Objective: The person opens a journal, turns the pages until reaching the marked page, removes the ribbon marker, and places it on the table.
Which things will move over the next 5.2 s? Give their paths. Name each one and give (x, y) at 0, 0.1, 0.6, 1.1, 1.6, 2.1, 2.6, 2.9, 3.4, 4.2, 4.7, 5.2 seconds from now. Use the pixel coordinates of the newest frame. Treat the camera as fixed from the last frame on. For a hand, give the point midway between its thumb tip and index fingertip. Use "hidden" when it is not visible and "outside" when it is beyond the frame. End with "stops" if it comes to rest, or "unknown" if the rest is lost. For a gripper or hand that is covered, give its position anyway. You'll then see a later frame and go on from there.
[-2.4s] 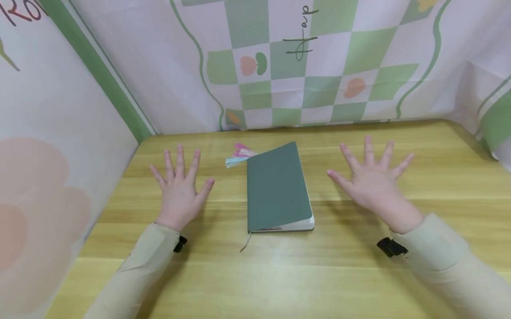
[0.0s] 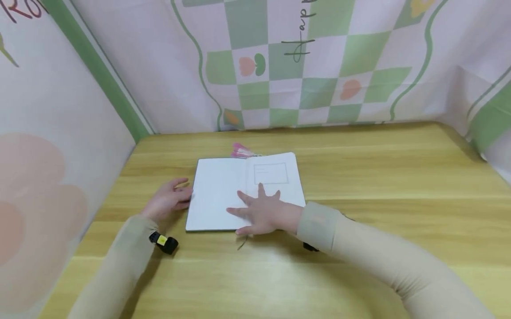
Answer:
left hand: (201, 184) (204, 189) (208, 194) stops

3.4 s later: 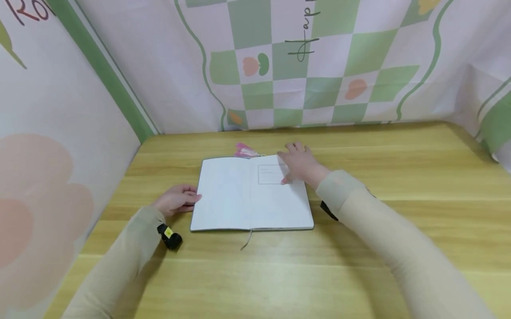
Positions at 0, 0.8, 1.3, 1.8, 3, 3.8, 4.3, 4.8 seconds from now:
right hand: (290, 168) (292, 164) (291, 160) (289, 153) (242, 220) (243, 225) (259, 200) (278, 169)

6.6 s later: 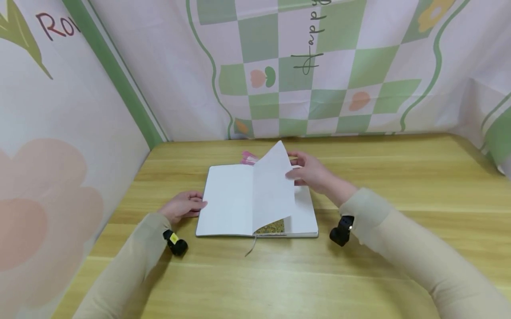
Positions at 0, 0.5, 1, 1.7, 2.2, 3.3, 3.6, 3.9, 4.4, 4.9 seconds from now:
yellow bookmark with blue tassel: (271, 226) (271, 226) (271, 226) (271, 226) (271, 226) (267, 198) (268, 198) (267, 199) (269, 200) (295, 201)
right hand: (297, 164) (283, 167) (253, 187) (244, 222) (246, 219) (285, 171) (283, 173) (283, 171) (286, 169) (307, 170)

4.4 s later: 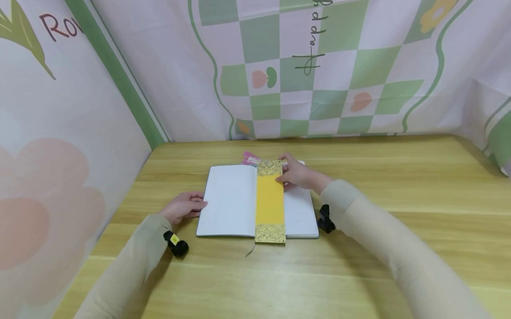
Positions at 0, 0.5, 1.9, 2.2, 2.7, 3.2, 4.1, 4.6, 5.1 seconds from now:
yellow bookmark with blue tassel: (270, 200) (297, 202) (340, 191) (340, 193) (339, 180) stops
right hand: (287, 169) (308, 170) (347, 166) (348, 167) (337, 158) (307, 171) (296, 179) stops

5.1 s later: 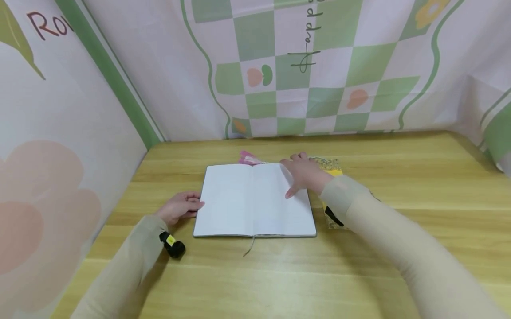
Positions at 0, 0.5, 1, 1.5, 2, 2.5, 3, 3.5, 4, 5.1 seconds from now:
right hand: (294, 179) (293, 182) (296, 190) (292, 181) (282, 164) (250, 195) (245, 217) (246, 218) (275, 180) (283, 176)

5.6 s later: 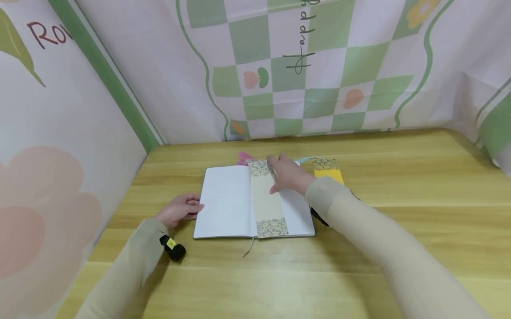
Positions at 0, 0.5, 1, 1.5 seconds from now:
cream bookmark with patterned ends: (266, 198) (268, 197) (278, 199) (305, 176)
right hand: (279, 174) (281, 170) (287, 167) (313, 142)

